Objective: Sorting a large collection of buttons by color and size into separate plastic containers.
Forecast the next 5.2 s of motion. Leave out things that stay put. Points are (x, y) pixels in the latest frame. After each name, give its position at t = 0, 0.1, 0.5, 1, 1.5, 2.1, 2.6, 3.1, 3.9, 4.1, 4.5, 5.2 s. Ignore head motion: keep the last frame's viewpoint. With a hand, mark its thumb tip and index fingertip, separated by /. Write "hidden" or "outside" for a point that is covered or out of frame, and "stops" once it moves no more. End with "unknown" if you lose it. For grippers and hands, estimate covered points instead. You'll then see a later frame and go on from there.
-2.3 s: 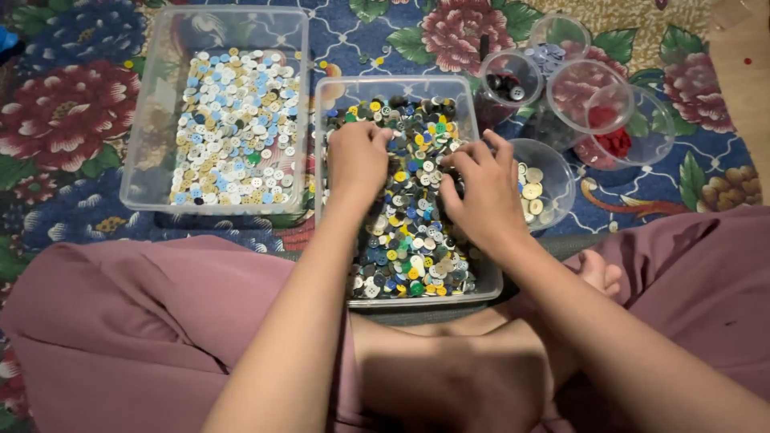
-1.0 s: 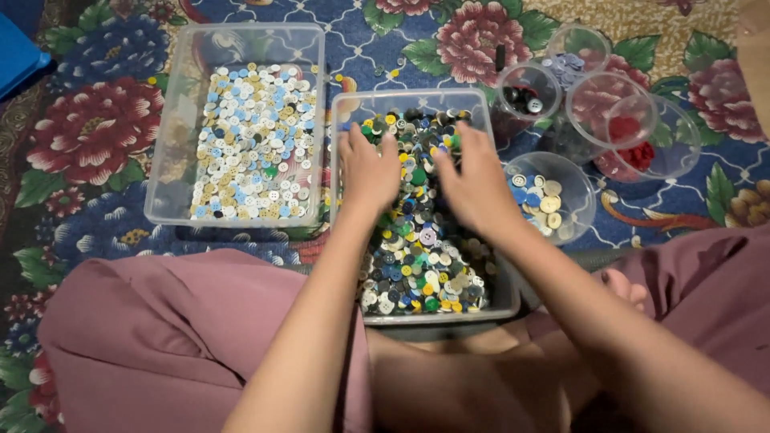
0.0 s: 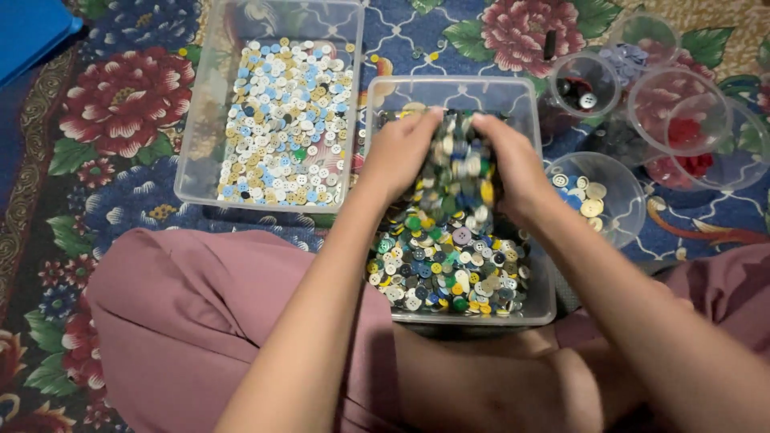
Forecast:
scoop of mixed colored buttons: (457, 162) (455, 186) (462, 267) hidden hidden hidden hidden hidden hidden hidden hidden hidden
left hand: (447, 113)/(442, 127) (442, 140)/(441, 155) (453, 275)/(449, 267) (430, 279)/(437, 270) (424, 242)/(426, 230) (423, 235)/(425, 223) (422, 232)/(425, 220) (426, 211)/(429, 201) (473, 155)/(487, 151) (551, 186)/(572, 177) (464, 207)/(480, 187) (408, 220)/(415, 211)
right hand: (470, 116)/(466, 128) (468, 145)/(459, 142) (478, 265)/(465, 258) (502, 298)/(490, 283) (501, 198)/(483, 187) (510, 192)/(510, 183) (524, 171)/(520, 163) (507, 174)/(509, 168) (608, 182)/(608, 163) (619, 181)/(620, 162) (617, 179)/(609, 167) (490, 239)/(486, 215)

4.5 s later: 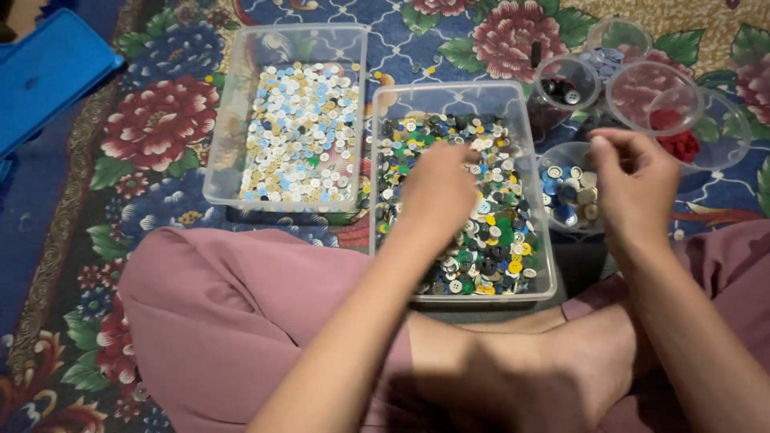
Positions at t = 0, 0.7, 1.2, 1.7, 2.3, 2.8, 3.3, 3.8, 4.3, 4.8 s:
left hand: (460, 178)/(475, 161) (409, 188)/(415, 182) (406, 192)/(411, 183) (405, 190)/(410, 182) (407, 190)/(412, 185) (410, 194)/(414, 181) (454, 241)/(447, 204) (376, 203)/(388, 188) (439, 245)/(438, 247) (457, 252)/(458, 233)
right hand: (599, 146)/(592, 136) (487, 209)/(481, 187) (506, 203)/(494, 173) (472, 251)/(476, 236) (484, 220)/(483, 224) (519, 186)/(509, 186) (509, 196)/(508, 188) (514, 204)/(502, 188) (540, 240)/(493, 236) (500, 238)/(497, 216)

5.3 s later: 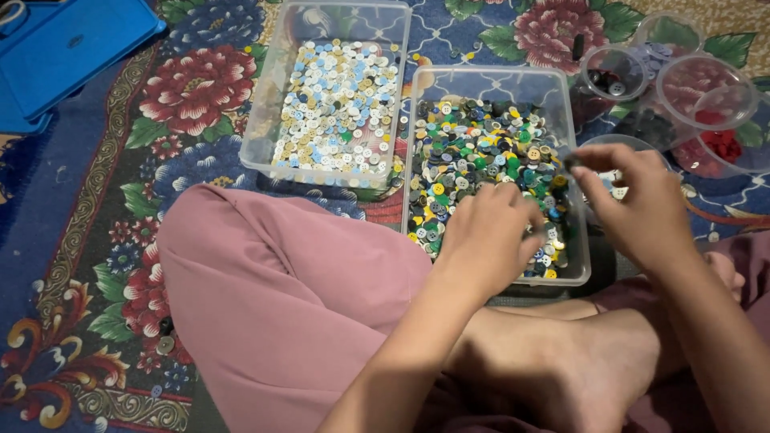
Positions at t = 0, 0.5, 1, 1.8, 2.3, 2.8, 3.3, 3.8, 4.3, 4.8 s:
handful of black buttons: hidden (484, 217) (451, 192) (389, 146) (390, 162) (425, 181) (433, 185) hidden hidden hidden
cream button: hidden hidden hidden hidden hidden hidden (480, 220) (507, 181) (492, 175) (493, 189)
left hand: (533, 239)/(529, 229) (472, 179)/(498, 177) (412, 141)/(435, 143) (405, 144)/(409, 151) (404, 147)/(407, 161) (441, 172)/(431, 181) (447, 178)/(437, 182) (478, 197)/(474, 190) (480, 189)/(481, 178) (484, 196)/(475, 189)
right hand: (581, 177)/(579, 158) (563, 171)/(548, 154) (489, 124)/(481, 118) (485, 161)/(478, 174) (513, 162)/(491, 143) (507, 222)/(498, 212) (498, 217)/(494, 222) (525, 189)/(518, 182) (512, 198)/(505, 177) (503, 204)/(501, 202)

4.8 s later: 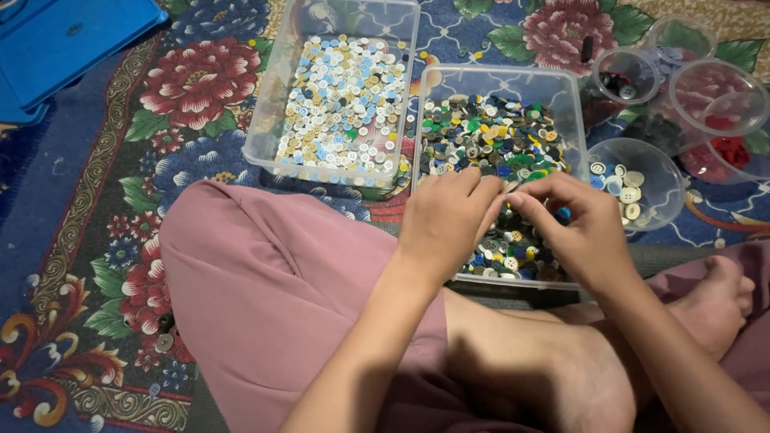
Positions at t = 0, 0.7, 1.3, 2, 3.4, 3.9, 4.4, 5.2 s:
left hand: (501, 195)/(493, 188) (508, 192)/(494, 198) (501, 188)/(490, 191) (498, 185)/(494, 187) (486, 184)/(488, 192) (487, 190)/(486, 200) (486, 194)/(480, 208) (495, 187)/(472, 203)
right hand: (519, 204)/(517, 202) (523, 201)/(517, 204) (534, 184)/(524, 181) (519, 202)/(523, 188) (519, 182)/(515, 194) (504, 198)/(504, 180) (508, 196)/(508, 190) (656, 154)/(648, 188)

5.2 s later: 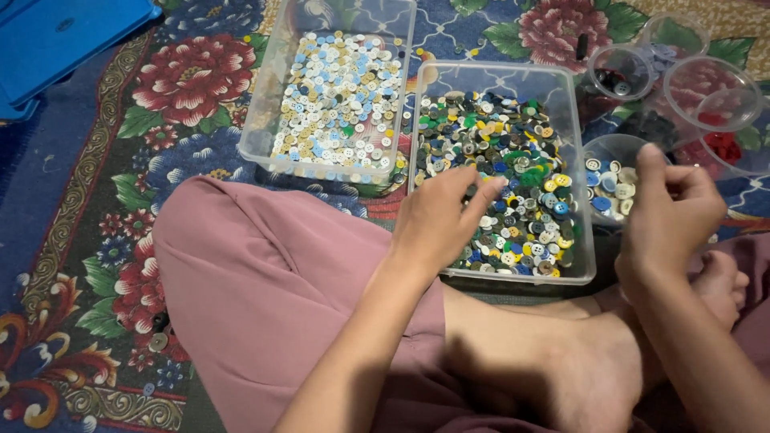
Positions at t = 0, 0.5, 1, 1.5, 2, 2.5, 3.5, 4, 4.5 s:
handful of black buttons: (469, 192) (467, 186) (426, 191) (289, 165) hidden hidden (158, 313) stops
left hand: (496, 184)/(472, 200) (488, 172)/(472, 194) (423, 158)/(441, 148) (271, 138)/(295, 119) (96, 278)/(80, 264) (86, 282)/(75, 253) (428, 221)/(423, 198) (437, 190)/(442, 182) (435, 188)/(439, 171)
right hand: (655, 151)/(647, 186) (495, 232)/(504, 205) (532, 186)/(524, 177) (403, 150)/(390, 155) (32, 305)/(54, 280) (32, 356)/(77, 303) (505, 228)/(512, 198) (545, 196)/(522, 168) (565, 207)/(537, 165)

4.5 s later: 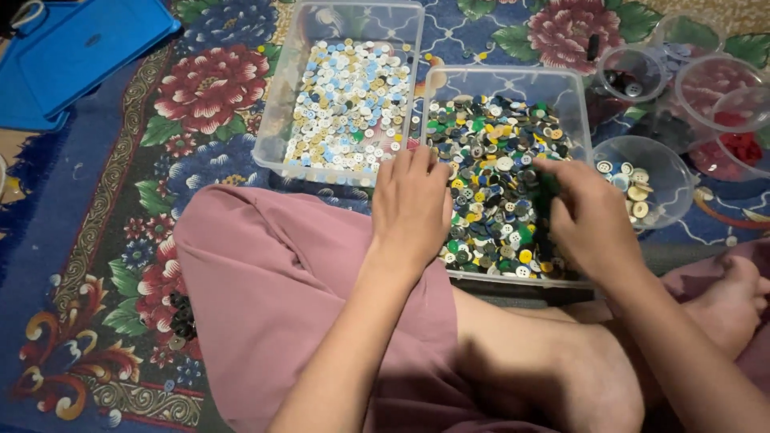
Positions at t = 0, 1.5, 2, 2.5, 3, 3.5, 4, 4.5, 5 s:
clear tub of pale buttons: (344, 91) (344, 91) (344, 91) (344, 91) (344, 91) (344, 91) (344, 91) (344, 91) (324, 88)
small white button: hidden hidden hidden hidden (442, 163) (472, 163) (490, 167) hidden hidden
left hand: (439, 189)/(443, 172) (168, 274)/(160, 266) (126, 237)/(113, 212) (388, 185)/(406, 178) (428, 174)/(424, 169) (374, 192)/(383, 167) (383, 221)/(374, 219) (348, 186)/(346, 185) (131, 281)/(134, 269)
right hand: (568, 206)/(539, 165) (530, 184)/(521, 169) (417, 193)/(417, 184) (434, 208)/(427, 189) (459, 172)/(458, 162) (481, 162)/(476, 165) (510, 168)/(498, 167) (463, 170)/(458, 157) (376, 181)/(373, 153)

